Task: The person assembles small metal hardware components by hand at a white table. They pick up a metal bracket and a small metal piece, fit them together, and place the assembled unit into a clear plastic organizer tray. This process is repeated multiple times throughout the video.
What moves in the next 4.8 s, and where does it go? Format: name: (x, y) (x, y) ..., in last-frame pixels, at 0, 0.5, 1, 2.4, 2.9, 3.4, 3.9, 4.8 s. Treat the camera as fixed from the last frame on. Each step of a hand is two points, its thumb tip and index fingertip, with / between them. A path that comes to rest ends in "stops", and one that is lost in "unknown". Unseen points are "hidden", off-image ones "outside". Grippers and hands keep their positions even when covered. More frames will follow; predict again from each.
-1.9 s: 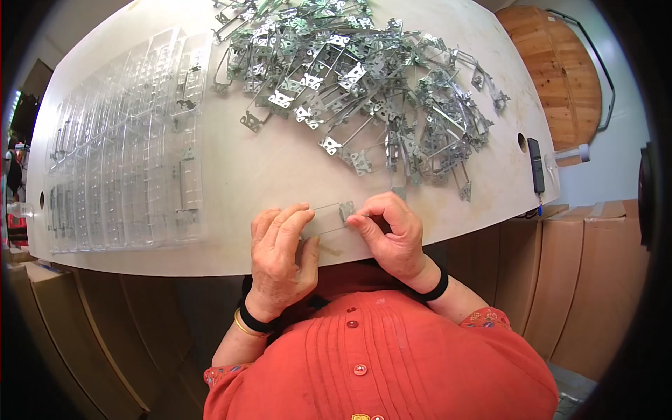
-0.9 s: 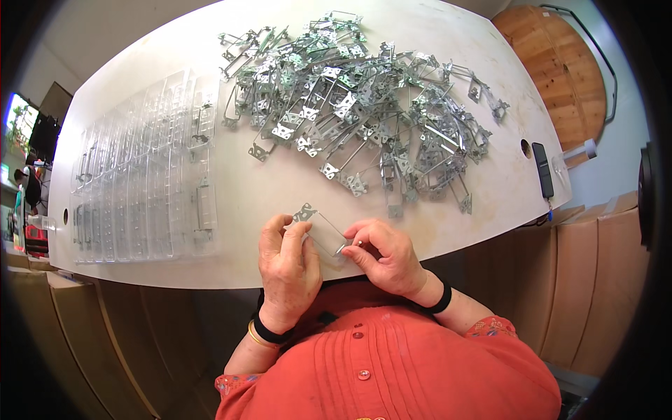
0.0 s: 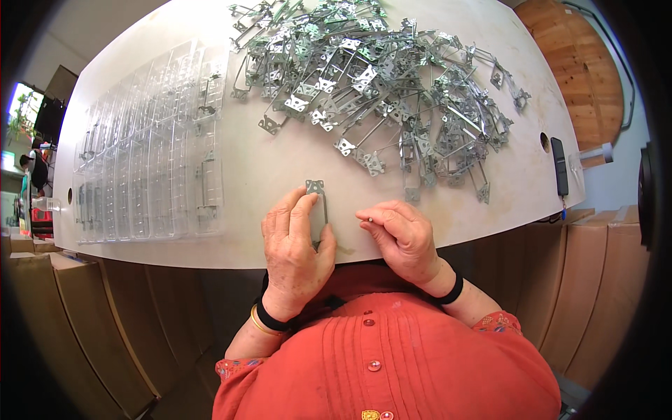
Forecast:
metal wire bracket with end plates: (317, 211) (316, 213) (317, 207) (338, 216) (325, 205) (320, 203) (325, 210) (308, 211)
thin metal pin tool: (369, 219) (366, 215) (374, 202) (392, 200) (381, 192) (378, 185) (382, 190) (589, 343)
left hand: (319, 226)/(312, 197) (323, 225)/(308, 192) (316, 222)/(311, 192) (335, 231)/(330, 201) (323, 221)/(316, 196) (317, 217)/(312, 194) (321, 220)/(316, 194) (303, 224)/(302, 196)
right hand: (365, 226)/(364, 216) (368, 222)/(362, 209) (380, 205)/(381, 197) (398, 198)/(398, 192) (383, 192)/(379, 183) (374, 188)/(372, 180) (371, 192)/(369, 186) (577, 381)/(566, 382)

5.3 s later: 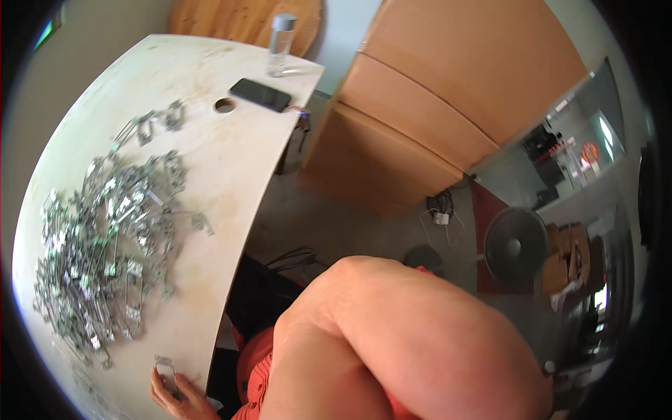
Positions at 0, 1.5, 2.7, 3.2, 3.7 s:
metal wire bracket with end plates: (167, 377) hidden (180, 364) stops
thin metal pin tool: hidden (575, 282) (161, 315) (169, 336) (171, 337)
left hand: (174, 378)/(154, 373) (172, 355)/(153, 350) (191, 372)/(165, 363) (200, 370)/(168, 362) (200, 371)/(167, 364)
right hand: (534, 413)/outside (588, 314)/(555, 345) (161, 312)/(153, 310) (172, 337)/(164, 336) (173, 341)/(168, 336)

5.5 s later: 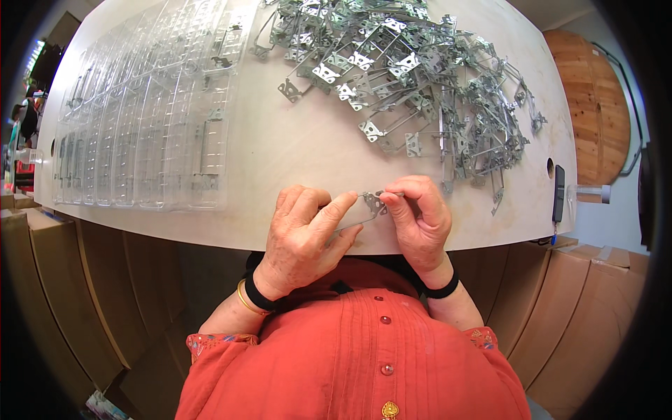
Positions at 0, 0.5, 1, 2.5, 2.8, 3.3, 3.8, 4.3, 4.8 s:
right hand: (383, 195)/(389, 189) (380, 197)/(388, 190) (377, 198)/(390, 191) (384, 200)/(391, 197) (386, 200)/(392, 196) (372, 209)/(388, 203) (371, 208)/(386, 203) stops

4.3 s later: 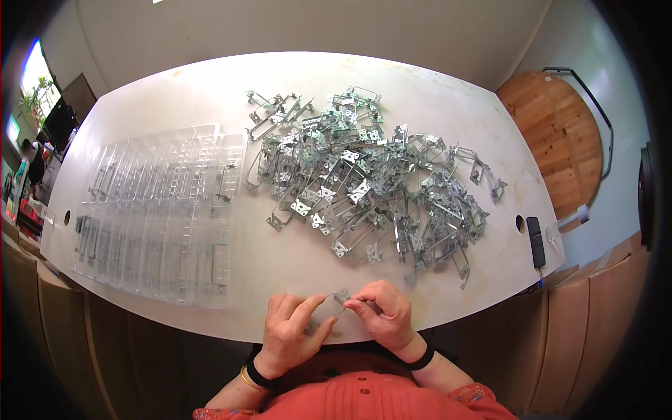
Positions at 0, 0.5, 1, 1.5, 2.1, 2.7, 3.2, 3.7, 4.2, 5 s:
metal wire bracket with end plates: (331, 306) (330, 308) (329, 308) (329, 308) (333, 307) (334, 302) (334, 300) (322, 294) (320, 291) (294, 285)
thin metal pin tool: (362, 301) (364, 303) (364, 303) (363, 303) (366, 304) (379, 300) (367, 309) (364, 315) (367, 294) (368, 288)
left hand: (330, 320)/(322, 298) (330, 320)/(322, 298) (331, 321)/(323, 298) (331, 320)/(323, 298) (333, 317)/(326, 296) (335, 309)/(328, 286) (330, 298)/(325, 286) (310, 303)/(317, 284) (321, 307)/(316, 297) (289, 297)/(289, 291)
right hand: (347, 305)/(357, 300) (345, 303)/(355, 299) (345, 305)/(356, 299) (342, 306)/(355, 300) (347, 307)/(358, 303) (359, 299)/(365, 296) (363, 306)/(370, 304) (360, 311)/(364, 311) (371, 288)/(373, 289) (373, 273)/(373, 278)

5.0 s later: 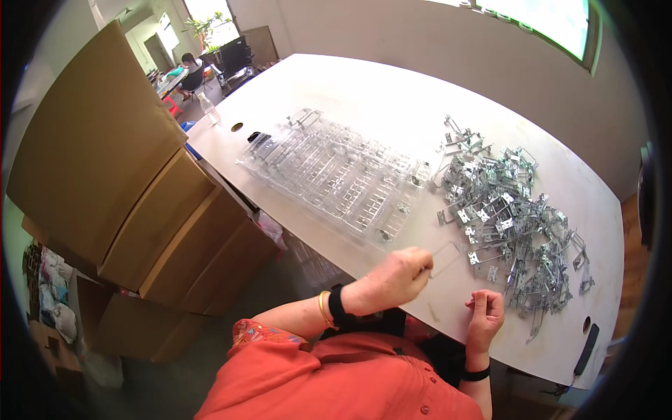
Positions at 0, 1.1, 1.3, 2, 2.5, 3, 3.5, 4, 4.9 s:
metal wire bracket with end plates: (443, 259) (319, 120) (319, 121) (321, 121) (321, 123) stops
thin metal pin tool: (469, 303) hidden hidden hidden hidden hidden hidden (460, 318) (467, 325)
left hand: (426, 272)/(428, 267) (311, 132)/(313, 132) (313, 133)/(313, 133) (315, 132)/(314, 129) (317, 133)/(316, 129) (320, 132)/(316, 128) (346, 152)/(343, 144) (456, 276)/(460, 251) (457, 203)/(434, 180)
right hand: (480, 293)/(477, 298) (479, 304)/(480, 310) (479, 305)/(480, 311) (478, 304)/(478, 311) (477, 304)/(478, 311) (475, 304)/(475, 310) (467, 299)/(468, 304) (458, 321)/(460, 318) (466, 325)/(465, 322)

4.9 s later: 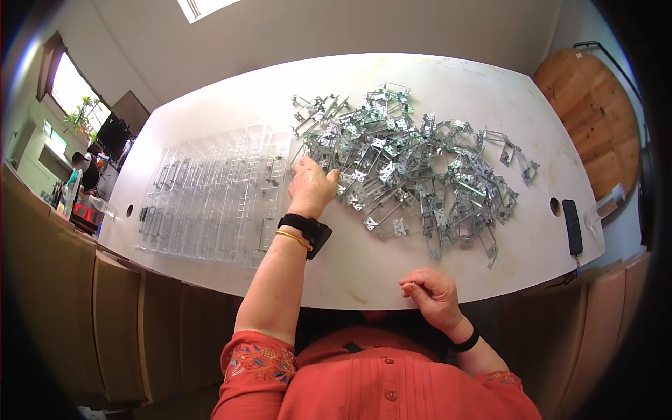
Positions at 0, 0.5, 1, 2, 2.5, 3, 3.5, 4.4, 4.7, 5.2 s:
thin metal pin tool: (406, 286) (407, 285) (406, 286) (404, 282) (406, 283) (409, 280) (413, 272) (413, 254) (407, 257) (403, 260)
metal wire bracket with end plates: (408, 223) (408, 223) (408, 223) (408, 223) (412, 218) (407, 236) (365, 264) (364, 266) (366, 273) (368, 275)
left hand: (336, 173)/(304, 164) (332, 168)/(303, 163) (329, 174)/(310, 161) (365, 188)/(351, 179) (412, 235)/(404, 216) (404, 244)/(396, 228) (357, 280)/(351, 254) (352, 283)/(350, 259) (351, 290)/(354, 264) (352, 291)/(357, 266)
right hand: (405, 287)/(403, 285) (406, 286)/(403, 283) (406, 287)/(403, 284) (402, 287)/(401, 284) (404, 287)/(403, 283) (406, 282)/(404, 280) (416, 272)/(411, 267) (409, 258)/(408, 249) (406, 261)/(406, 254) (400, 265)/(401, 257)

